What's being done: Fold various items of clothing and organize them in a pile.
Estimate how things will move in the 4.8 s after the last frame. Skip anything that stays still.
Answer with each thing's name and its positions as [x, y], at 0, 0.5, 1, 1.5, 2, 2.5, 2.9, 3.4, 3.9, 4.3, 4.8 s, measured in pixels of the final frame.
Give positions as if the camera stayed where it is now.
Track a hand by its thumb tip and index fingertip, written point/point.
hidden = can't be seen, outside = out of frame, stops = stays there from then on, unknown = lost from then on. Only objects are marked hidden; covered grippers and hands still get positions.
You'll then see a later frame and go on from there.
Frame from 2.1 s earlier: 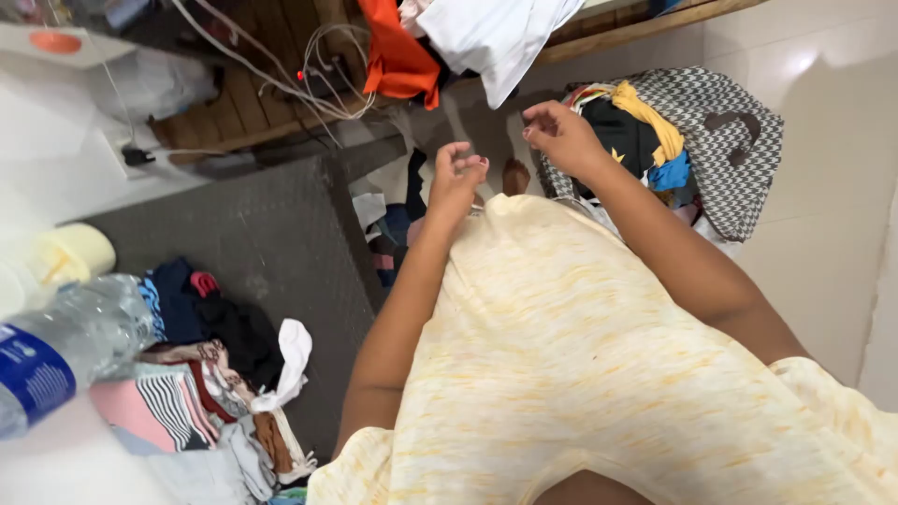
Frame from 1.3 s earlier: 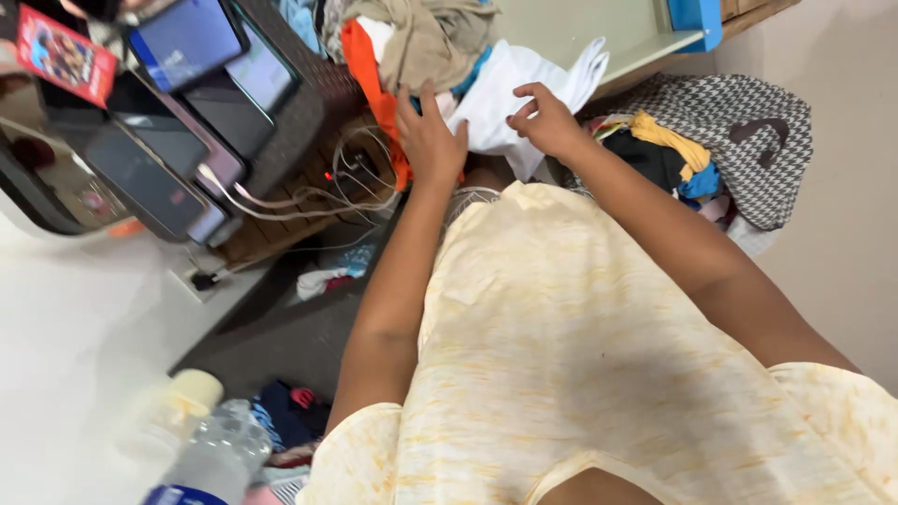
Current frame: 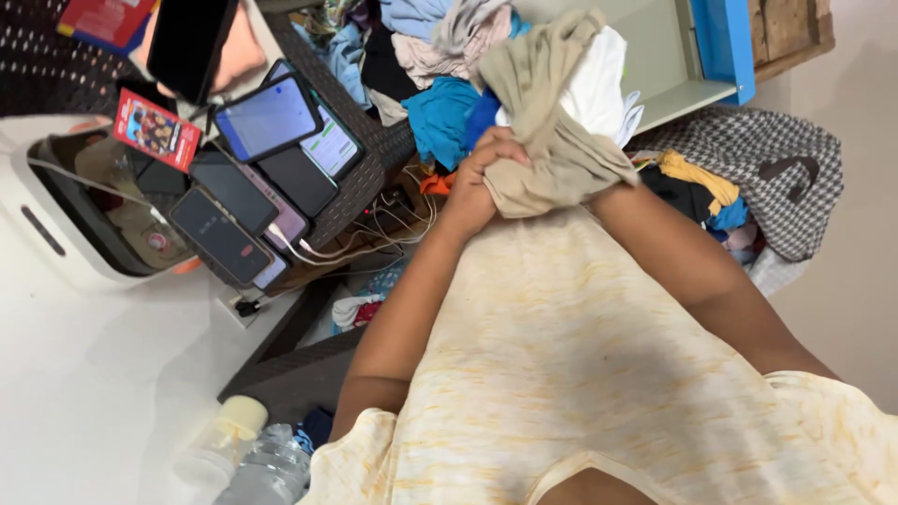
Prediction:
blue shorts with lime trim: [484, 115] [524, 176] [643, 262] [644, 327] [521, 326] [519, 300] stops
beige garment: [550, 126] [464, 143] [553, 260] [542, 338] [445, 379] [442, 396] stops
white garment with pink tag: [596, 81] [553, 78] [613, 226] [601, 311] [467, 334] [451, 353] stops
orange garment: [436, 182] [499, 257] [548, 317] [525, 399] [513, 439] hidden hidden hidden hidden hidden hidden
white sock: [436, 466] [436, 466] [436, 466] [436, 466] [436, 466] [441, 466] [412, 397] [405, 384] [402, 412] [393, 441] [391, 473]
black socks: [402, 461] [402, 461] [402, 461] [402, 461] [402, 461] [402, 461] [402, 461] [378, 444] [375, 441] outside outside
left hand: [527, 178]/[525, 164] [449, 194]/[467, 165] [553, 305]/[548, 282] [556, 375]/[564, 359] [486, 383]/[473, 383] [516, 387]/[461, 381] [436, 314]/[432, 324] [435, 324]/[431, 318] [420, 373]/[417, 358] [441, 360]/[442, 347] [428, 371]/[444, 360]
right hand: [556, 85]/[518, 85] [579, 111]/[532, 118] [577, 239]/[553, 251] [604, 286]/[596, 280] [496, 322]/[487, 314] [493, 337]/[468, 332] [465, 321]/[440, 328] [437, 332]/[418, 327] [434, 298]/[429, 297] [435, 340]/[430, 340] [443, 343]/[432, 350]

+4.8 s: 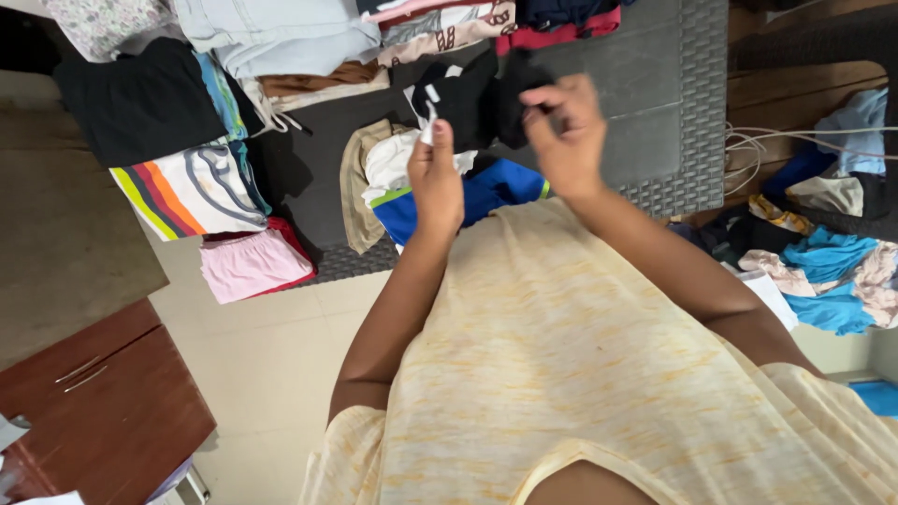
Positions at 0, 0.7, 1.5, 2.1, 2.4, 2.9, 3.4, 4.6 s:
white sock: [425, 119] [462, 112] [449, 102] [526, 91] [560, 60] [548, 62] [585, 47] [517, 2]
black socks: [505, 101] [501, 104] [543, 76] [575, 50] [630, 25] [607, 21] [623, 31] [514, 72]
dark sock with grey patches: [438, 84] [438, 84] [438, 84] [438, 84] [437, 81] [470, 100] [498, 80] [482, 38]
left hand: [438, 126]/[456, 140] [466, 139]/[465, 139] [439, 134]/[430, 110] [454, 106]/[444, 92] [436, 96]/[421, 91] [437, 154]/[437, 128] [482, 74]/[463, 52] [487, 96]/[464, 76]
right hand: [531, 110]/[529, 99] [497, 143]/[509, 106] [566, 78]/[564, 71] [559, 94]/[569, 66] [610, 73]/[618, 52] [596, 68]/[613, 37] [606, 86]/[622, 64] [534, 149]/[540, 97]

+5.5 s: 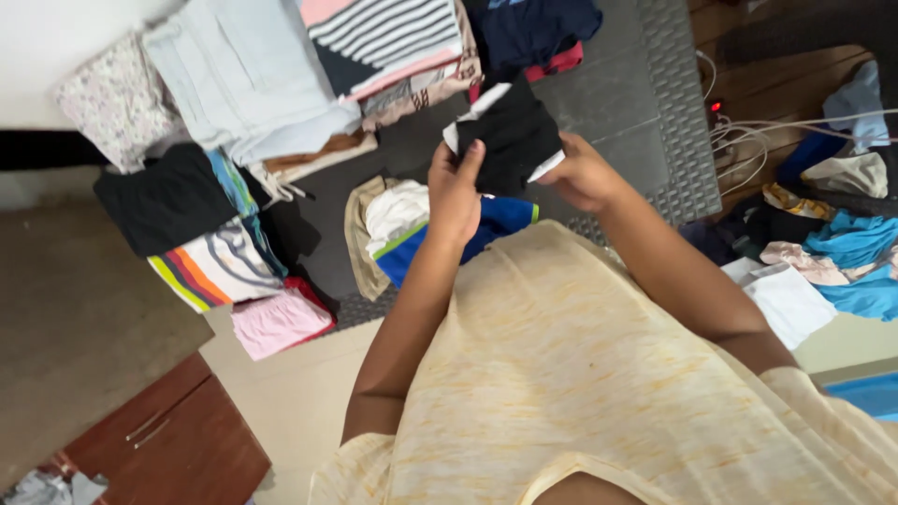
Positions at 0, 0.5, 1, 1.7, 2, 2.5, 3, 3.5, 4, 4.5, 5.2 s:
blue shorts with lime trim: [484, 224] [484, 224] [484, 224] [452, 246] [503, 211] [629, 171] [569, 191] [436, 199] [432, 203] [439, 199] [468, 229]
beige garment: [362, 236] [362, 236] [362, 236] [364, 236] [418, 187] [714, 125] [519, 145] stops
white garment with pink tag: [397, 213] [397, 213] [397, 213] [417, 202] [471, 151] [630, 95] [617, 120] stops
orange garment: hidden hidden hidden hidden [466, 270] [586, 229] [560, 233] stops
white sock: [474, 115] outside [504, 17] hidden hidden hidden hidden hidden hidden hidden hidden
black socks: [511, 136] [525, 36] [518, 58] [508, 63] [504, 65] [498, 69] stops
left hand: [471, 142]/[474, 128] [506, 9]/outside [485, 73]/[488, 38] [435, 253]/[391, 229] [485, 213]/[453, 185] [608, 158]/[593, 122] [499, 201]/[505, 177] [416, 237]/[409, 232] [431, 221]/[425, 220] [451, 216]/[433, 203] [499, 273]/[506, 261]
right hand: [543, 175]/[520, 135] [544, 13]/[562, 6] [522, 48]/[548, 22] [474, 243]/[481, 226] [531, 195]/[534, 178] [671, 181]/[684, 162] [646, 178]/[650, 125] [507, 233]/[481, 228] [443, 240]/[448, 218] [458, 224]/[465, 208] [439, 226]/[419, 213]

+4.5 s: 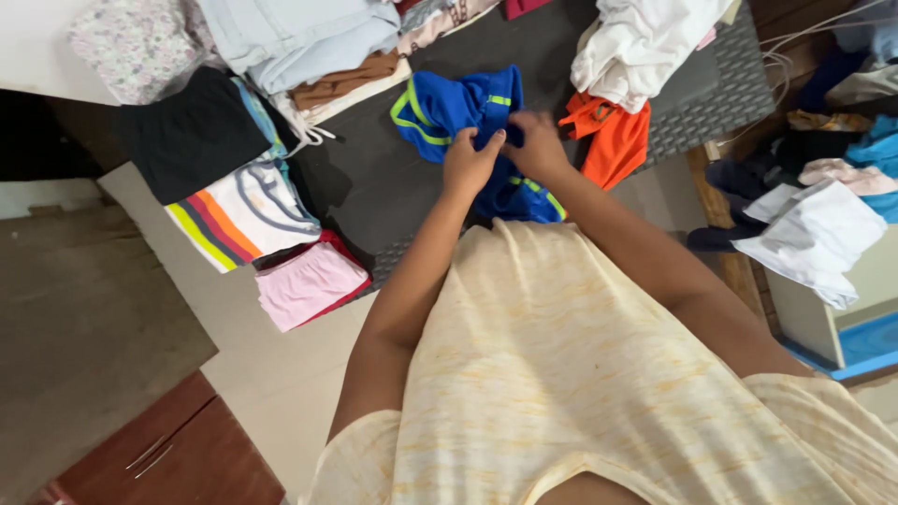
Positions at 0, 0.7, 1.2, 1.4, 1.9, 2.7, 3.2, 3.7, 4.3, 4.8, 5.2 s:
blue shorts with lime trim: [477, 123] [532, 124] [504, 86] [507, 82] [450, 141] [454, 140] [504, 107] [495, 61] [527, 89] [559, 122] [535, 85]
left hand: [498, 128]/[473, 125] [588, 134]/[588, 130] [456, 157]/[453, 167] [470, 154]/[480, 170] [349, 190]/[372, 133] [451, 135]/[487, 121] [423, 186]/[406, 186] [317, 179]/[306, 168] [418, 185]/[421, 194] [512, 138]/[524, 135] [508, 130]/[520, 114]
right hand: [504, 140]/[511, 122] [492, 130]/[466, 123] [502, 139]/[480, 103] [532, 83]/[498, 68] [602, 61]/[573, 66] [494, 151]/[494, 114] [643, 15]/[632, 19] [662, 14]/outside [647, 28]/[644, 17] [559, 103]/[536, 99] [523, 164]/[517, 120]

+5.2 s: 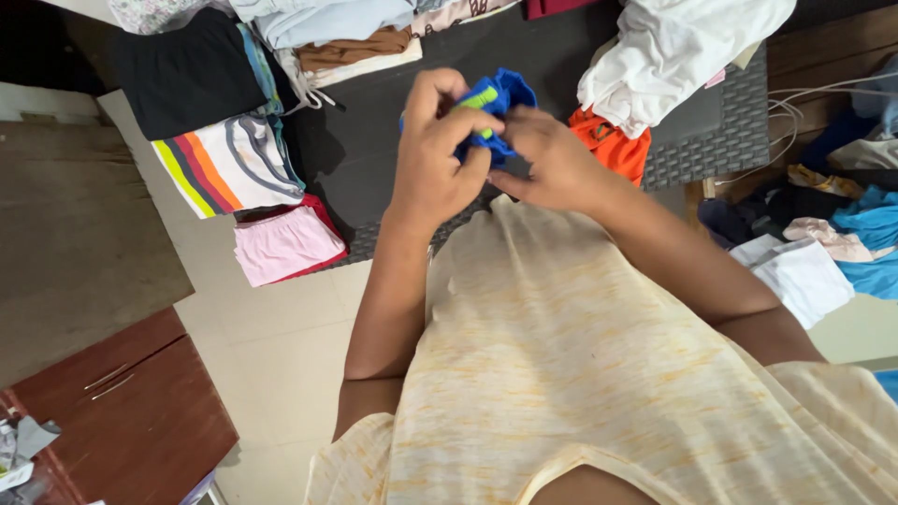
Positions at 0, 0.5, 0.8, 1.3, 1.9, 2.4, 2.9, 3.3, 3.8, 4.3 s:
blue shorts with lime trim: [491, 112] [466, 119] [476, 100] [506, 145] [478, 148] [439, 156] [470, 163] [440, 147] [435, 109] [427, 131]
left hand: [479, 144]/[491, 131] [400, 127]/[403, 111] [438, 139]/[422, 132] [501, 155]/[471, 80] [457, 182]/[461, 152] [420, 194]/[410, 169] [405, 205]/[388, 173] [379, 137]/[357, 122] [375, 180]/[379, 162] [421, 154]/[409, 126]
right hand: [494, 177]/[495, 134] [519, 137]/[517, 100] [540, 103]/[560, 70] [504, 154]/[493, 102] [518, 90]/[522, 84] [520, 103]/[508, 115] [557, 96]/[559, 84] [543, 107]/[532, 89] [539, 154]/[529, 143] [456, 136]/[443, 111]

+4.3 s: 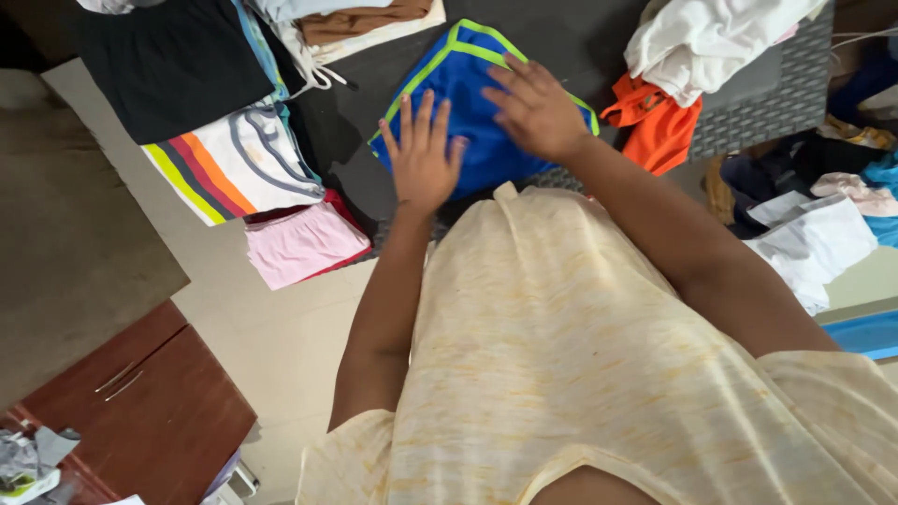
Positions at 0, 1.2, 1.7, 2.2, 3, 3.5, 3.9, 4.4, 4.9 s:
blue shorts with lime trim: [474, 119] [478, 128] [463, 128] [526, 90] [417, 139] [374, 120] [371, 129] stops
white garment with pink tag: [709, 39] [709, 39] [709, 39] [709, 39] [709, 39] [709, 39] [709, 39] [761, 20] [761, 10]
left hand: [457, 141]/[443, 109] [415, 168]/[388, 169] [428, 164]/[401, 144] [555, 119]/[501, 84] [416, 179]/[373, 126] [383, 186]/[347, 144] [523, 172]/[528, 149] [638, 124]/[622, 96] [613, 58]/[627, 41]
right hand: [500, 119]/[486, 92] [593, 163]/[574, 157] [493, 146]/[474, 114] [564, 59]/[557, 72] [445, 120]/[435, 98] [425, 146]/[436, 108] [545, 156]/[554, 132] [715, 103]/[725, 74] [771, 88]/[774, 71]

